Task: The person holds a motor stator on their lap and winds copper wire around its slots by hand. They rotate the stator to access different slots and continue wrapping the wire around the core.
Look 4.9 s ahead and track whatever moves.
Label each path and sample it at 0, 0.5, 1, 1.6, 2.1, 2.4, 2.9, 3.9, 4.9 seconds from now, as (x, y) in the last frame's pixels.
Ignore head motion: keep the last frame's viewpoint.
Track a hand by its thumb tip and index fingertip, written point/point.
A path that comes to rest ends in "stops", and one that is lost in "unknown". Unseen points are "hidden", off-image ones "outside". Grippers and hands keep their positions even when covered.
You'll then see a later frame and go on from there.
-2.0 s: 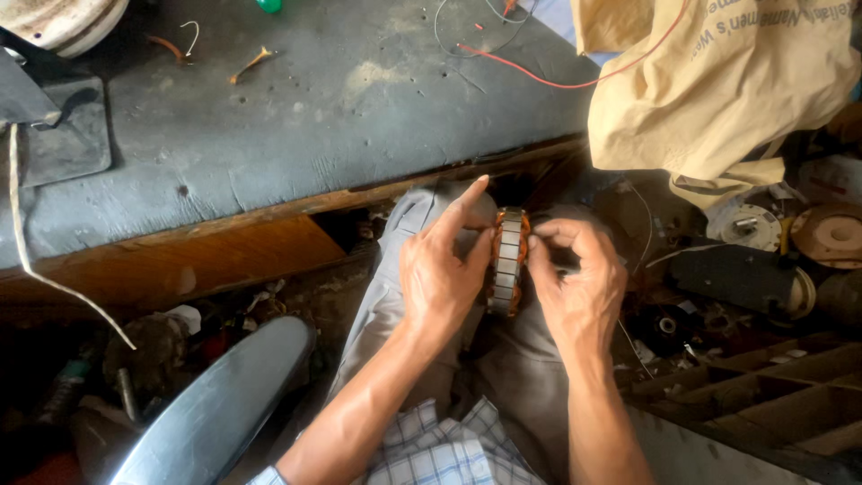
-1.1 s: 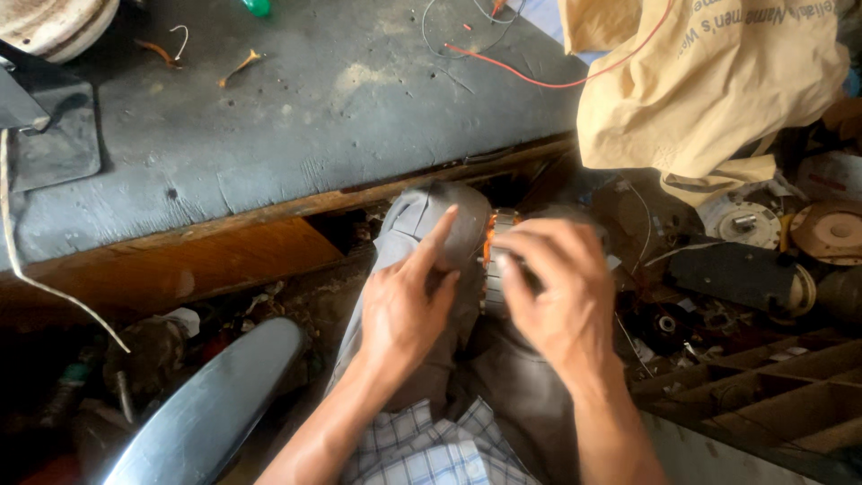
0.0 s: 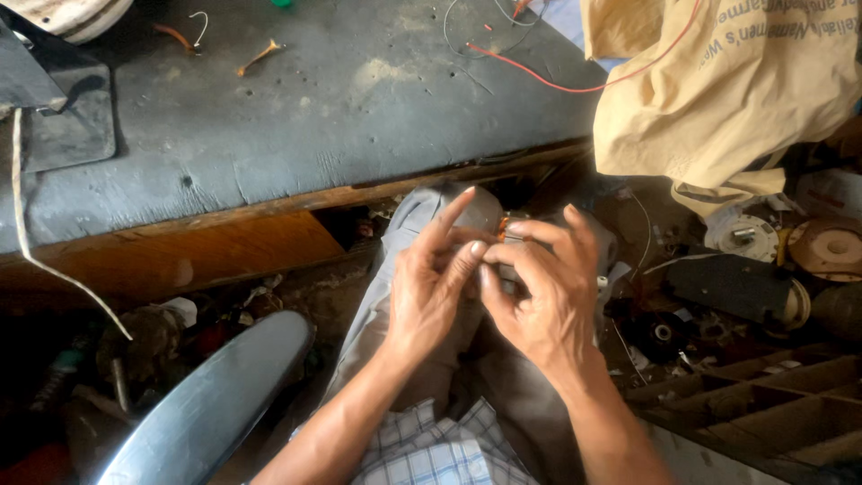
left hand: (485, 246)/(471, 190) (490, 234)/(476, 181) (479, 263)/(480, 203) (480, 281)/(491, 209) (473, 294)/(482, 210) (465, 282)/(478, 201) (462, 283)/(476, 211) (437, 215)/(478, 197) (482, 269)/(500, 214)
right hand: (484, 262)/(492, 251) (500, 239)/(501, 229) (502, 266)/(497, 253) (496, 310)/(500, 299) (559, 308)/(553, 303) (578, 253)/(569, 249) (557, 257)/(553, 251) (551, 244)/(552, 239) (537, 257)/(547, 237)

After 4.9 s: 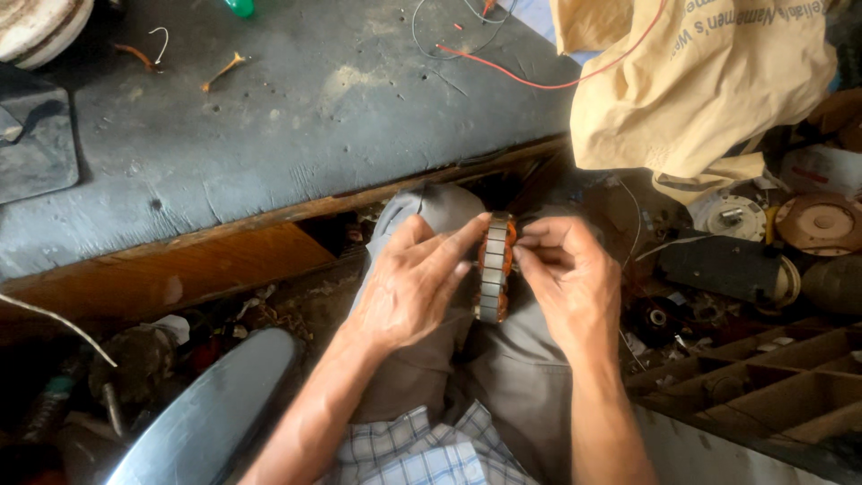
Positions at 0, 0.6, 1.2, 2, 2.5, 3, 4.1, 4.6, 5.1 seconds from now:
left hand: (464, 270)/(479, 214) (446, 311)/(464, 249) (422, 294)/(427, 254) (365, 282)/(418, 244) (426, 281)/(454, 217) (439, 294)/(456, 216) (470, 311)/(455, 229) (474, 275)/(464, 199) (489, 290)/(481, 192)
right hand: (521, 253)/(530, 232) (518, 255)/(525, 245) (454, 286)/(445, 266) (451, 298)/(441, 283) (459, 316)/(462, 311) (516, 265)/(520, 257) (529, 277)/(531, 267) (534, 262)/(538, 256) (525, 251)/(532, 253)

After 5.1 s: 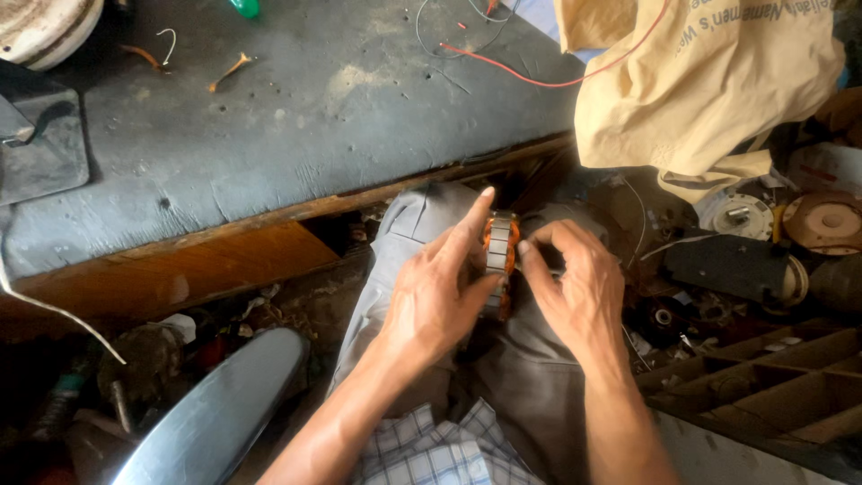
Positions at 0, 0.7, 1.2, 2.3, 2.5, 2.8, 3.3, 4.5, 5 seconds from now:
motor stator with copper windings: (498, 261) (510, 244) (513, 257) (500, 261) (500, 261) (497, 262) (499, 259) (509, 282) (509, 282)
left hand: (491, 284)/(482, 186) (511, 248)/(504, 162) (507, 243)/(535, 163) (466, 238)/(487, 167) (463, 236)/(486, 165) (450, 235)/(468, 164) (449, 246)/(457, 168) (447, 260)/(407, 169) (483, 242)/(473, 188)
right hand: (526, 244)/(534, 247) (523, 240)/(530, 244) (530, 249)/(532, 242) (524, 249)/(531, 243) (523, 248)/(531, 244) (522, 251)/(530, 241) (474, 307)/(495, 200) (441, 238)/(443, 222) (460, 227)/(457, 211)

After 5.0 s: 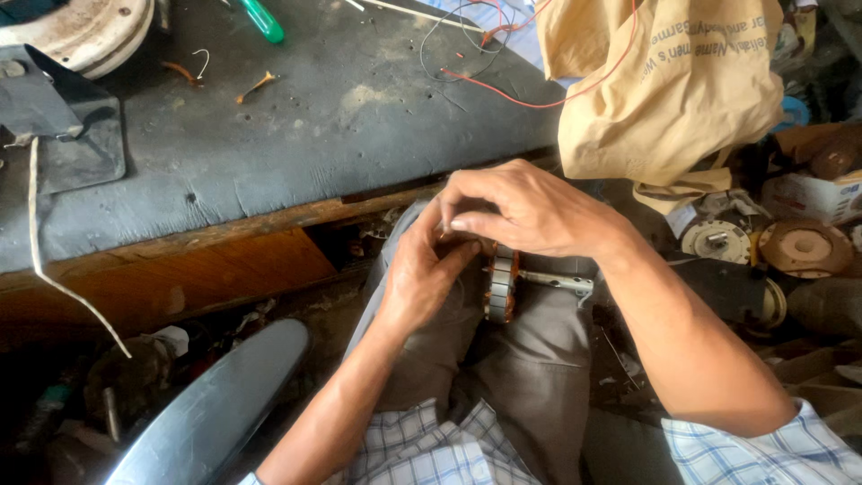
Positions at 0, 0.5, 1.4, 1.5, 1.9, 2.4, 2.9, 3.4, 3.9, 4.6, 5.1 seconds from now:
motor stator with copper windings: (501, 276) (499, 274) (495, 265) (496, 264) (496, 263) (493, 263) (494, 263) (494, 263) (494, 258) (478, 272) (478, 272)
left hand: (477, 247)/(468, 199) (470, 252)/(460, 182) (461, 288)/(437, 227) (461, 291)/(438, 232) (457, 281)/(429, 224) (459, 277)/(431, 222) (452, 254)/(438, 209) (439, 228)/(424, 177) (411, 238)/(392, 190) (366, 241)/(350, 212) (427, 264)/(401, 213)
right hand: (456, 226)/(453, 213) (479, 232)/(481, 218) (502, 262)/(505, 254) (503, 265)/(505, 256) (507, 264)/(510, 260) (514, 268)/(521, 266) (522, 262)/(526, 252) (517, 260)/(523, 249) (518, 249)/(528, 240) (449, 246)/(450, 246) (444, 232)/(442, 237)

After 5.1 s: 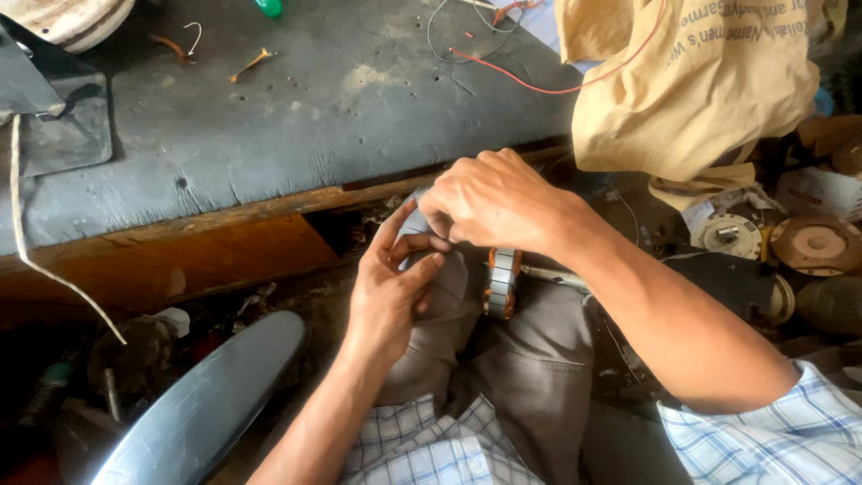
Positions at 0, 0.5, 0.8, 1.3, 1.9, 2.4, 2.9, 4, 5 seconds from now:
motor stator with copper windings: (502, 275) (502, 275) (502, 275) (502, 275) (504, 271) (504, 272) (505, 262) (508, 260) (513, 236)
left hand: (439, 259)/(411, 203) (460, 253)/(428, 206) (470, 249)/(446, 201) (478, 234)/(464, 198) (478, 234)/(439, 159) (482, 262)/(470, 197) (469, 284)/(490, 213) (462, 247)/(461, 175) (398, 279)/(394, 188)
right hand: (458, 225)/(455, 231) (449, 223)/(451, 208) (447, 225)/(450, 213) (444, 224)/(447, 211) (470, 227)/(475, 211) (502, 253)/(508, 233) (532, 266)/(540, 258) (532, 258)/(535, 243) (460, 268)/(454, 260)

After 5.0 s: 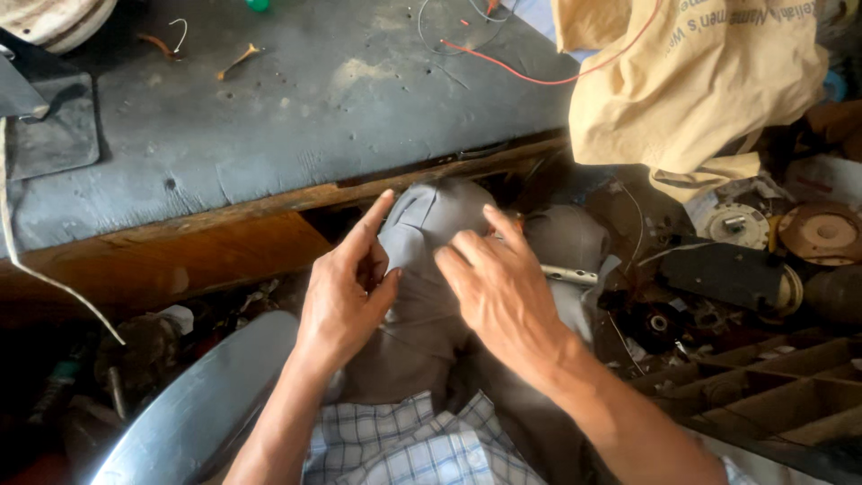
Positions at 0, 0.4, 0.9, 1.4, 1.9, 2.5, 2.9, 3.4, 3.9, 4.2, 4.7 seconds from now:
motor stator with copper windings: (505, 236) (492, 281) (492, 281) (489, 275) (491, 268) (502, 262) stops
left hand: (391, 279)/(385, 187) (430, 233)/(414, 186) (469, 242)/(452, 185) (471, 243)/(442, 169) (469, 274)/(436, 196) (461, 273)/(442, 211) (448, 244)/(436, 190) (413, 227)/(390, 168) (402, 223)/(397, 192) (408, 226)/(398, 191) (423, 247)/(413, 186)
right hand: (454, 268)/(448, 260) (444, 225)/(444, 213) (447, 209)/(444, 198) (460, 223)/(454, 210) (502, 258)/(500, 247) (536, 262)/(536, 251) (530, 253)/(536, 242) (524, 252)/(538, 241) (525, 252)/(532, 240) stops

